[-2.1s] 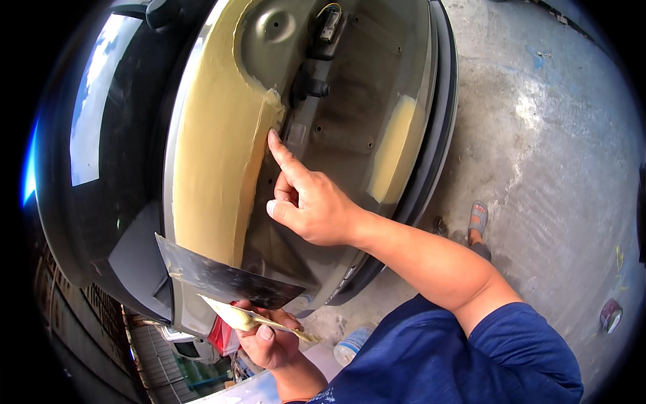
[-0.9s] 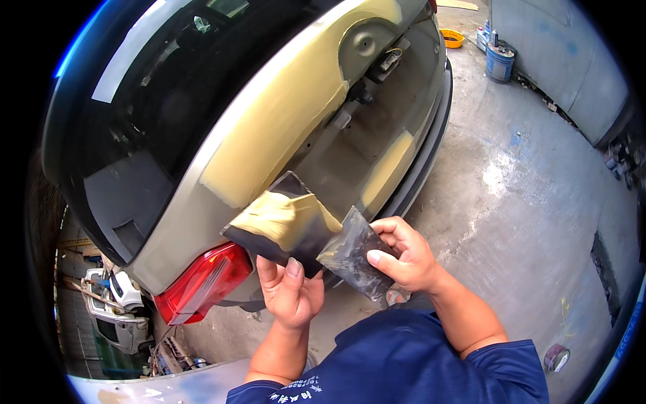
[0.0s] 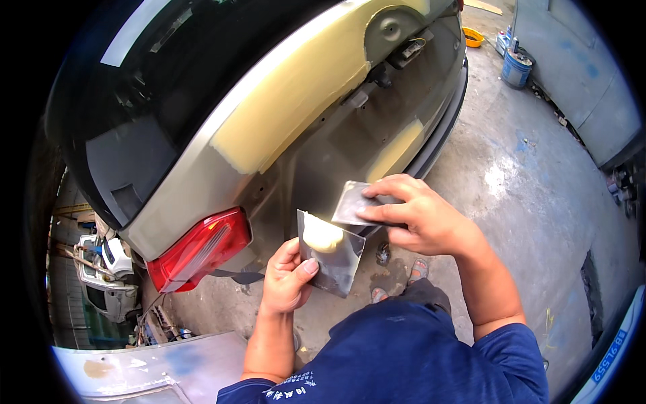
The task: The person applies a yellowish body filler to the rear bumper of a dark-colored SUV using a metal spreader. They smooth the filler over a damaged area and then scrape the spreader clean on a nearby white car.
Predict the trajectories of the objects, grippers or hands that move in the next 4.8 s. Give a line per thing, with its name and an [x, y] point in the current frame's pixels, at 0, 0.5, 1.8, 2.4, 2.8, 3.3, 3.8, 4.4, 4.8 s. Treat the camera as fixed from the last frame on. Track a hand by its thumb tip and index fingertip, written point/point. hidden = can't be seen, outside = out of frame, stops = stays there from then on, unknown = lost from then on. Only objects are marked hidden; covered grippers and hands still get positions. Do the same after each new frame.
large metal putty spreader: [329, 254] [296, 228] [164, 211] [165, 211] [163, 210] [165, 208] [165, 208] [218, 193] [200, 223]
smudged metal putty spreader: [366, 205] [338, 235] [326, 147] [334, 137] [336, 142] [315, 137] [323, 123] [298, 225] [354, 116]
left hand: [312, 261]/[313, 230] [287, 262]/[277, 234] [161, 218]/[156, 190] [160, 220]/[157, 190] [159, 220]/[155, 191] [160, 221]/[157, 191] [162, 221]/[158, 192] [224, 230]/[214, 191] [192, 242]/[181, 213]
right hand: [396, 224]/[367, 207] [347, 264]/[338, 246] [341, 112]/[317, 119] [352, 106]/[323, 111] [355, 115]/[319, 113] [336, 114]/[322, 117] [307, 132]/[331, 115] [312, 259]/[300, 211] [336, 138]/[357, 112]

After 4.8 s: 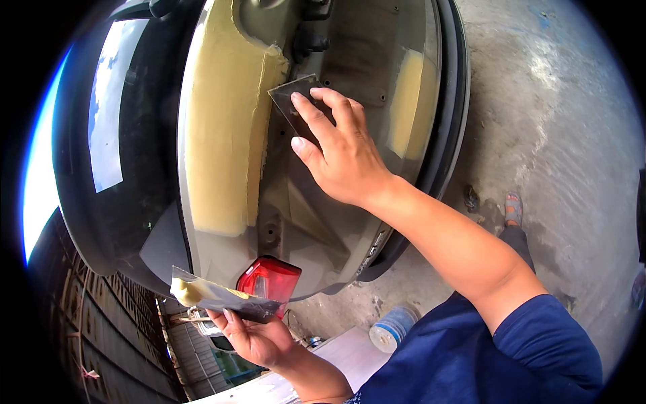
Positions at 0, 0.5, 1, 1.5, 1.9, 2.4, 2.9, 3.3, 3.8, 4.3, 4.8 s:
large metal putty spreader: [226, 298] [240, 293] [237, 293] [240, 301] [239, 305] [239, 301] [244, 295] [245, 314] [247, 320] [258, 313] [264, 324]
smudged metal putty spreader: [303, 111] [281, 190] [302, 171] [276, 137] [270, 166] [273, 196] [320, 258] [304, 140] [279, 226] [305, 213] [282, 174]
left hand: [225, 317]/[207, 298] [241, 312]/[222, 291] [239, 311]/[221, 289] [242, 318]/[226, 298] [241, 322]/[224, 303] [240, 319]/[225, 298] [244, 314]/[226, 293] [245, 334]/[226, 316] [250, 338]/[232, 319] [258, 332]/[242, 312] [269, 345]/[250, 323]
right hand: [301, 147]/[301, 105] [296, 225]/[278, 191] [321, 209]/[303, 170] [273, 167]/[280, 126] [268, 197]/[275, 152] [277, 224]/[277, 183] [338, 281]/[319, 250] [298, 168]/[315, 132] [285, 255]/[288, 218] [327, 242]/[317, 210] [285, 200]/[283, 165]

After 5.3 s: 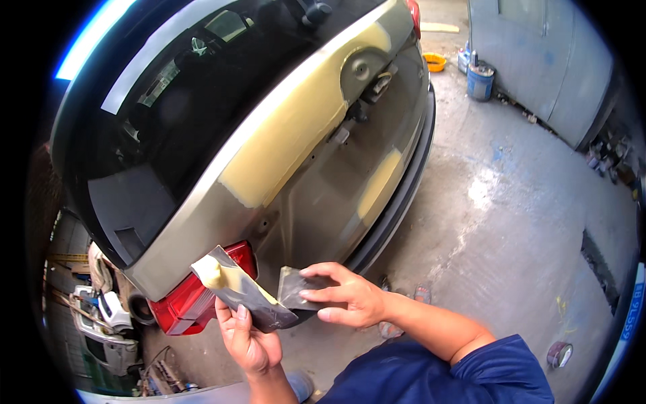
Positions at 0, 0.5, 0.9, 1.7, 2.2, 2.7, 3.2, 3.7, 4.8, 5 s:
large metal putty spreader: [242, 291] [339, 289] [366, 276] [352, 343] [339, 386] [380, 372] [452, 374] [528, 363] [608, 286] [624, 272]
smudged metal putty spreader: [306, 290] [381, 334] [450, 262] [394, 369] [377, 370] [407, 379] [499, 374] [547, 358] [605, 311] [614, 306]
left hand: [244, 311]/[226, 284] [328, 303]/[329, 279] [362, 297]/[351, 268] [342, 355]/[348, 333] [325, 386]/[333, 366] [376, 378]/[372, 362] [444, 383]/[447, 360] [524, 371]/[530, 344] [602, 296]/[610, 279] [614, 293]/[626, 272]
right hand: [325, 316]/[306, 295] [395, 321]/[376, 306] [458, 261]/[446, 238] [413, 376]/[399, 371] [404, 383]/[375, 380] [409, 396]/[412, 375] [506, 376]/[510, 356] [554, 356]/[547, 347] [608, 313]/[613, 298] [618, 304]/[619, 295]

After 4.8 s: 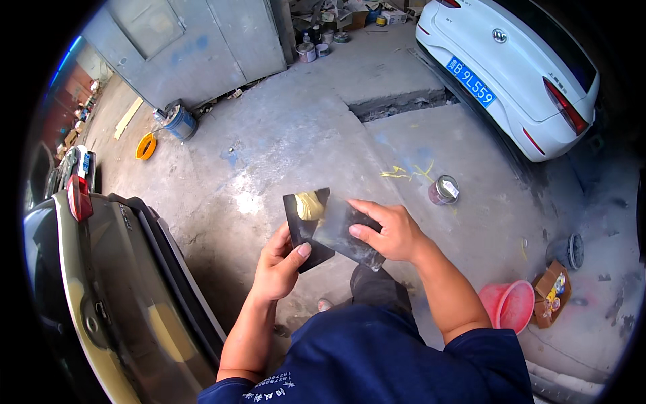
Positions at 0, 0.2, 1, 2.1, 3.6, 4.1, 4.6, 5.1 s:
large metal putty spreader: [308, 227] [329, 171] hidden outside outside outside outside outside
smudged metal putty spreader: [349, 233] [367, 200] [354, 33] outside outside outside outside outside
left hand: [308, 250]/[306, 215] [334, 210]/[332, 166] [314, 64]/[332, 46] outside outside outside outside outside
right hand: [355, 230]/[351, 203] [372, 192]/[370, 175] [357, 27]/[356, 23] outside outside outside outside outside

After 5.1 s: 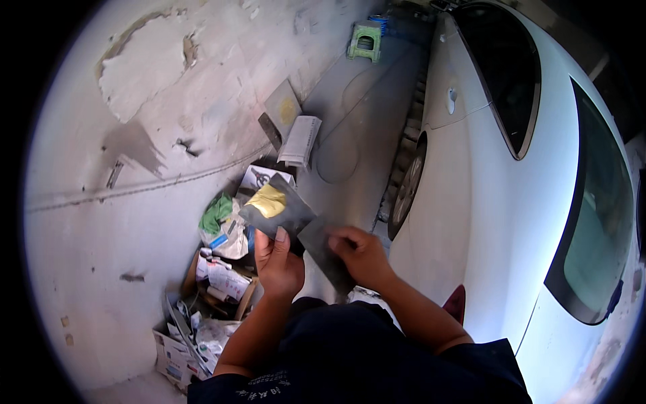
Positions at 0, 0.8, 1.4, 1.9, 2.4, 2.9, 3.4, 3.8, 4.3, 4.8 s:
large metal putty spreader: [279, 212] [329, 70] [371, 45] [375, 24] [380, 0] outside outside outside outside outside
smudged metal putty spreader: [329, 255] [353, 81] [399, 22] [389, 22] [392, 10] outside outside outside outside outside
left hand: [282, 231]/[274, 203] [325, 76]/[330, 67] [367, 44]/[369, 42] [372, 23]/[376, 22] outside/[386, 2] outside outside outside outside outside
right hand: [332, 239]/[328, 228] [355, 77]/[364, 70] [403, 25]/[404, 19] [397, 27]/[391, 22] [394, 8]/[395, 10] outside outside outside outside outside

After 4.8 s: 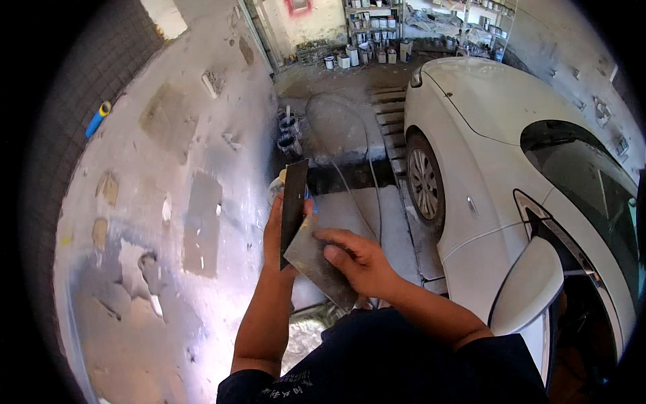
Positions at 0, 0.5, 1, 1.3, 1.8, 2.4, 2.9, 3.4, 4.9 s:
large metal putty spreader: [294, 212] [293, 132] [299, 75] [288, 63] [293, 47] [307, 21] [307, 18] [306, 16] [291, 10]
smudged metal putty spreader: [322, 263] [317, 129] [313, 71] [311, 65] [312, 38] [320, 23] [312, 9] [310, 6] [305, 11]
left hand: [285, 201]/[300, 190] [285, 118]/[294, 121] [289, 70]/[298, 70] [285, 62]/[276, 62] [287, 46]/[287, 45] [305, 22]/[304, 21] [305, 20]/[308, 16] [303, 16]/[305, 15] [289, 10]/[288, 11]
right hand: [328, 250]/[320, 229] [318, 115]/[311, 109] [315, 65]/[309, 64] [310, 55]/[305, 58] [311, 34]/[310, 36] [322, 24]/[321, 19] [313, 9]/[313, 5] [315, 8]/[310, 5] [306, 11]/[305, 11]

